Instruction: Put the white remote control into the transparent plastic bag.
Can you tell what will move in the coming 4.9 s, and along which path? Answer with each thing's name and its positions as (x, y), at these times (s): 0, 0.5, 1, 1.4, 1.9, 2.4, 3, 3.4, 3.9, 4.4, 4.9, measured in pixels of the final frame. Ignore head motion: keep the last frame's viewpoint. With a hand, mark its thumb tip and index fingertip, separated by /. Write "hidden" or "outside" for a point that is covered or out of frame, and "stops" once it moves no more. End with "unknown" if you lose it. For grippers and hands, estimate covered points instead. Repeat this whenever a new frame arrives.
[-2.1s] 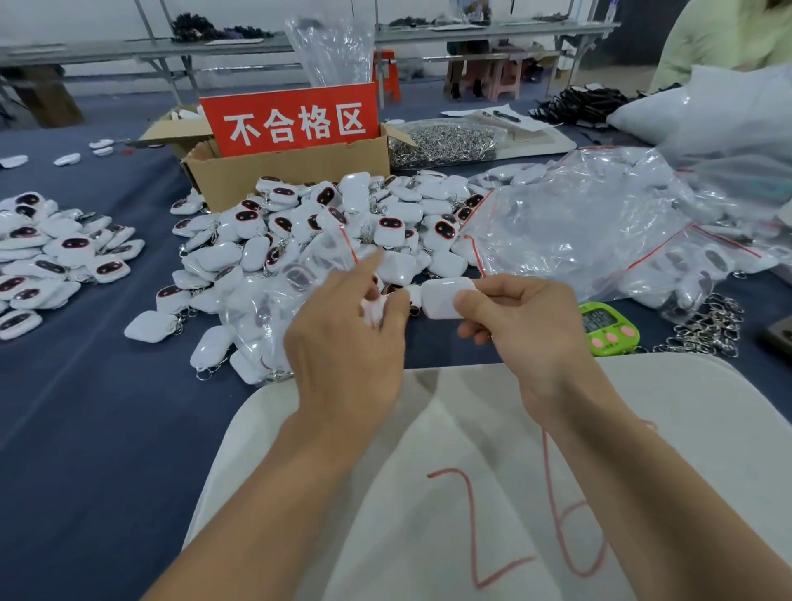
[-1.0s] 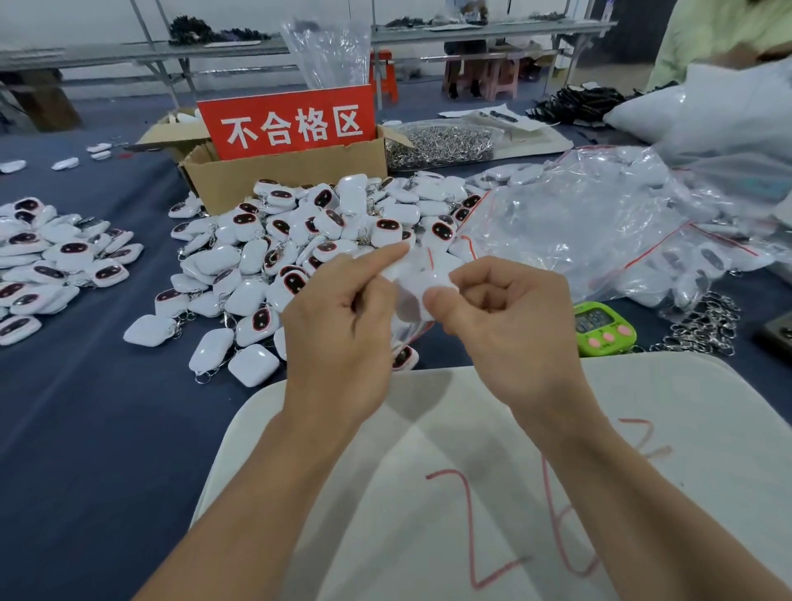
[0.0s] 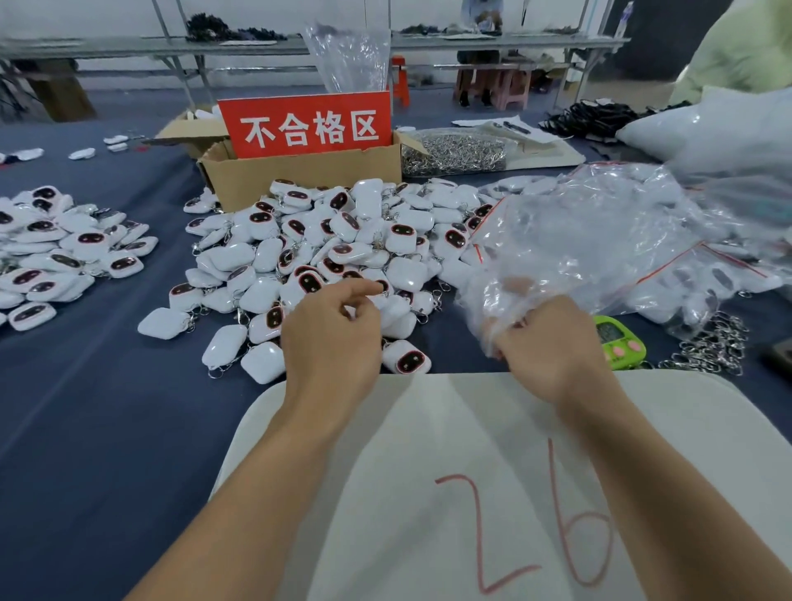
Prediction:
small transparent zip bag: (501, 301) (489, 314) (494, 313) (482, 324) (468, 320) (525, 323) stops
white remote control: (406, 359) (413, 354) (415, 359) (415, 359) (410, 329) (427, 301) (421, 325) (423, 335) (419, 335) (425, 325) (435, 309)
left hand: (359, 299)/(381, 283) (420, 352)/(424, 334) (430, 358)/(427, 341) (421, 351)/(421, 345) (422, 331)/(412, 316) (417, 309)/(419, 297) (431, 350)/(429, 317) (424, 357)/(424, 333) (407, 335)/(418, 327) (420, 328)/(420, 324) (423, 318)/(428, 298)
right hand: (496, 324)/(488, 317) (547, 270)/(541, 234) (520, 332)/(513, 345) (465, 338)/(464, 290) (476, 345)/(461, 287) (430, 317)/(416, 294) (424, 324)/(425, 342) (423, 334)/(425, 348) (425, 334)/(421, 342) (414, 352)/(415, 334) (436, 320)/(422, 305)

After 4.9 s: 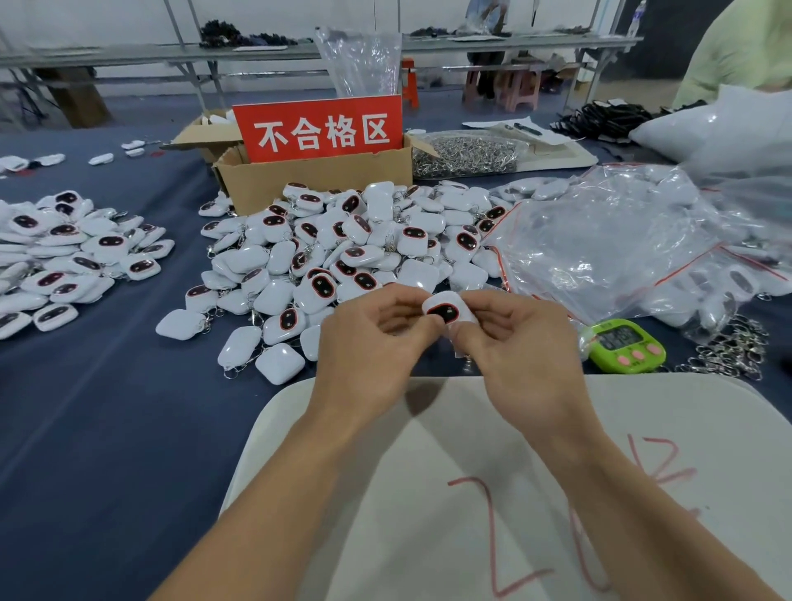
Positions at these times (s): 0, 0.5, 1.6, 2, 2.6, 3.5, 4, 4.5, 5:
small transparent zip bag: (577, 337) (577, 337) (577, 337) (577, 337) (577, 337) (577, 337) (577, 337) (577, 337) (513, 330)
white remote control: (448, 311) (453, 323) (447, 321) (445, 314) (445, 314) (446, 306) (437, 295) (485, 295) (567, 337)
left hand: (436, 321)/(441, 300) (434, 334)/(448, 316) (416, 341)/(449, 288) (447, 319)/(453, 292) (444, 320)/(457, 295) (439, 314)/(448, 285) (445, 304)/(435, 269) (447, 316)/(454, 313) (516, 356)/(511, 361)
right hand: (448, 322)/(435, 308) (456, 328)/(458, 315) (446, 338)/(443, 302) (454, 332)/(441, 310) (453, 320)/(445, 309) (451, 314)/(449, 305) (445, 324)/(425, 322) (507, 292)/(496, 290) (577, 307)/(586, 327)

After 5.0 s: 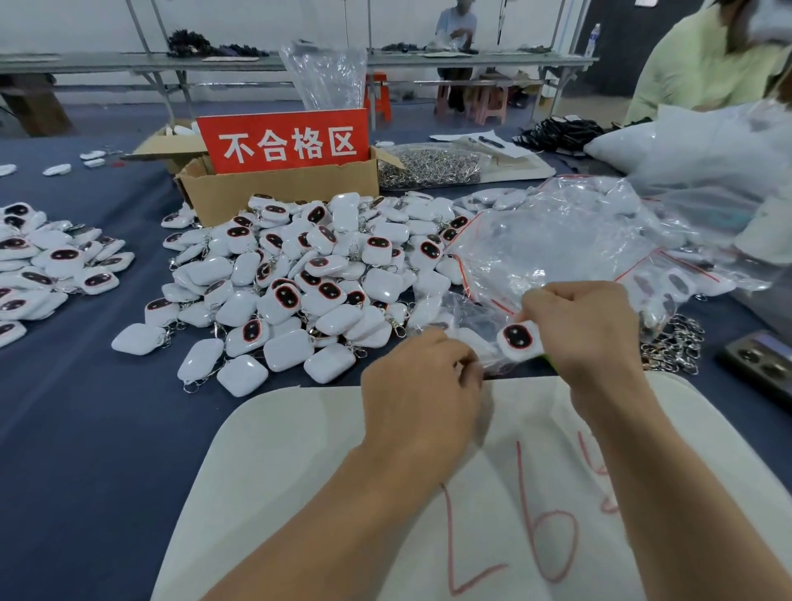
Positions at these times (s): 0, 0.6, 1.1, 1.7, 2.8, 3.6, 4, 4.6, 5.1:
small transparent zip bag: (470, 335) (457, 315) (456, 330) (443, 331) (491, 343) stops
white remote control: (521, 340) (491, 322) hidden hidden hidden hidden hidden hidden hidden
white remote control: (339, 320) (339, 320) (339, 320) (340, 317) (370, 346) (372, 359) (375, 354) (377, 328) (388, 328)
left hand: (475, 360)/(471, 365) (451, 327)/(454, 331) (398, 320)/(413, 314) (326, 311)/(334, 299) (371, 353)/(375, 310) (367, 349)/(380, 309) (376, 343)/(375, 302) (369, 337)/(364, 300) (377, 336)/(378, 307)
right hand: (528, 311)/(539, 329) (467, 314)/(471, 325) (492, 306)/(519, 323) (433, 341)/(401, 319) (377, 353)/(361, 341) (375, 364)/(354, 366) (369, 378)/(355, 362) (387, 338)/(382, 317) (413, 332)/(398, 320)

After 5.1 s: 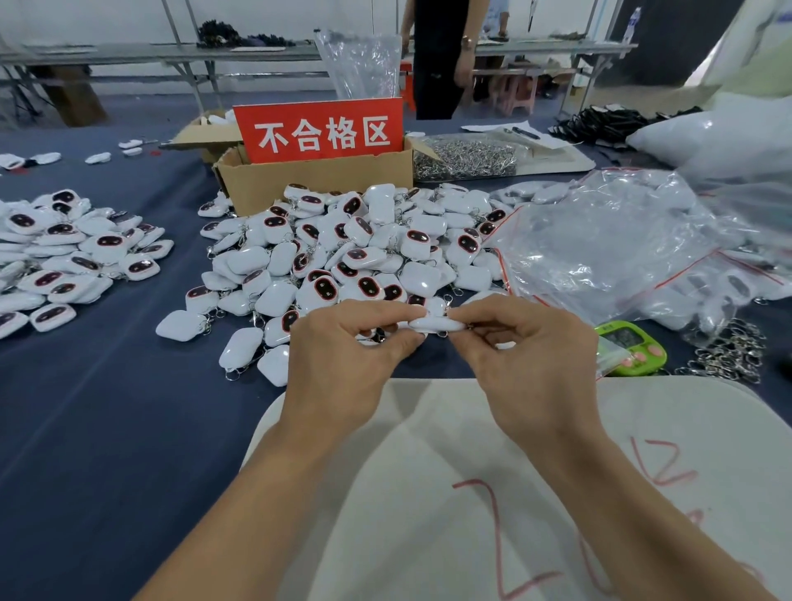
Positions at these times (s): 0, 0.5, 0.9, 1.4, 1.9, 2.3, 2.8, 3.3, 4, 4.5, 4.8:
small transparent zip bag: (600, 353) (600, 353) (600, 353) (600, 353) (600, 353) (549, 340) (513, 328) (501, 319) (508, 330) (531, 342) (501, 340)
white remote control: (436, 323) (422, 327) (417, 332) (416, 331) (424, 332) (596, 323) (546, 344) (528, 347) hidden hidden hidden
left hand: (420, 330)/(423, 301) (403, 308)/(415, 295) (412, 315)/(412, 333) (411, 314)/(415, 326) (401, 300)/(387, 360) (583, 418)/(549, 389) (499, 363)/(508, 362) (502, 343)/(514, 340) (533, 361)/(539, 347) (413, 346)/(415, 300) (400, 342)/(404, 310)
right hand: (457, 328)/(444, 315) (430, 348)/(424, 318) (431, 321)/(417, 371) (406, 346)/(397, 359) (442, 326)/(424, 356) (609, 282)/(603, 292) (557, 322)/(541, 337) (538, 318)/(520, 323) (578, 342)/(572, 292) (658, 299)/(606, 248) (495, 362)/(509, 332)

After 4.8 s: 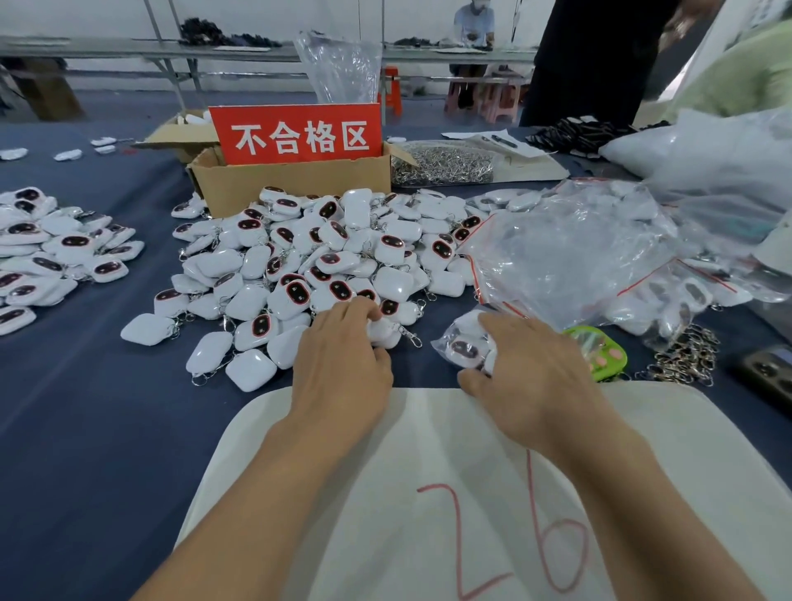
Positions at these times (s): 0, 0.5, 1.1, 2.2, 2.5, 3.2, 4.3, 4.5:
small transparent zip bag: (470, 344) (481, 324) (439, 340) (457, 380) stops
white remote control: (380, 328) (375, 326) (357, 305) (410, 307) (410, 355) (426, 345) (426, 337) (425, 325)
left hand: (372, 346)/(376, 314) (375, 350)/(378, 315) (351, 307)/(354, 331) (400, 303)/(413, 281) (406, 317)/(439, 307) (414, 340)/(434, 314) (415, 326)/(422, 313) (409, 314)/(419, 306)
right hand: (465, 366)/(480, 337) (513, 301)/(498, 328) (454, 353)/(432, 333) (427, 338)/(415, 326) (419, 346)/(421, 355) (424, 334)/(417, 334) (410, 352)/(417, 328) (425, 337)/(421, 315)

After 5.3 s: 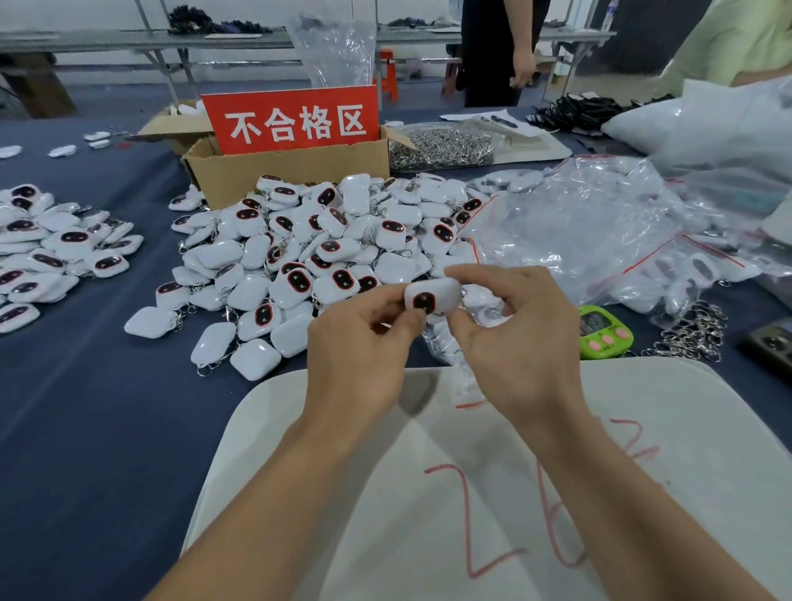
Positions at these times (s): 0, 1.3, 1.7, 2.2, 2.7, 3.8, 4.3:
small transparent zip bag: (460, 337) (487, 341) (454, 312) (475, 314) (455, 323) (461, 322) (463, 335)
white remote control: (433, 296) (499, 296) (480, 318) hidden hidden hidden hidden
left hand: (419, 310)/(434, 291) (464, 349)/(464, 349) (449, 315)/(459, 326) (368, 304)/(382, 302) (371, 326)/(388, 303) (372, 329)/(392, 315) (388, 341)/(397, 308)
right hand: (451, 304)/(445, 263) (498, 288)/(515, 302) (444, 334)/(454, 326) (532, 291)/(506, 304) (472, 332)/(461, 294) (483, 314)/(488, 332) (497, 332)/(468, 307)

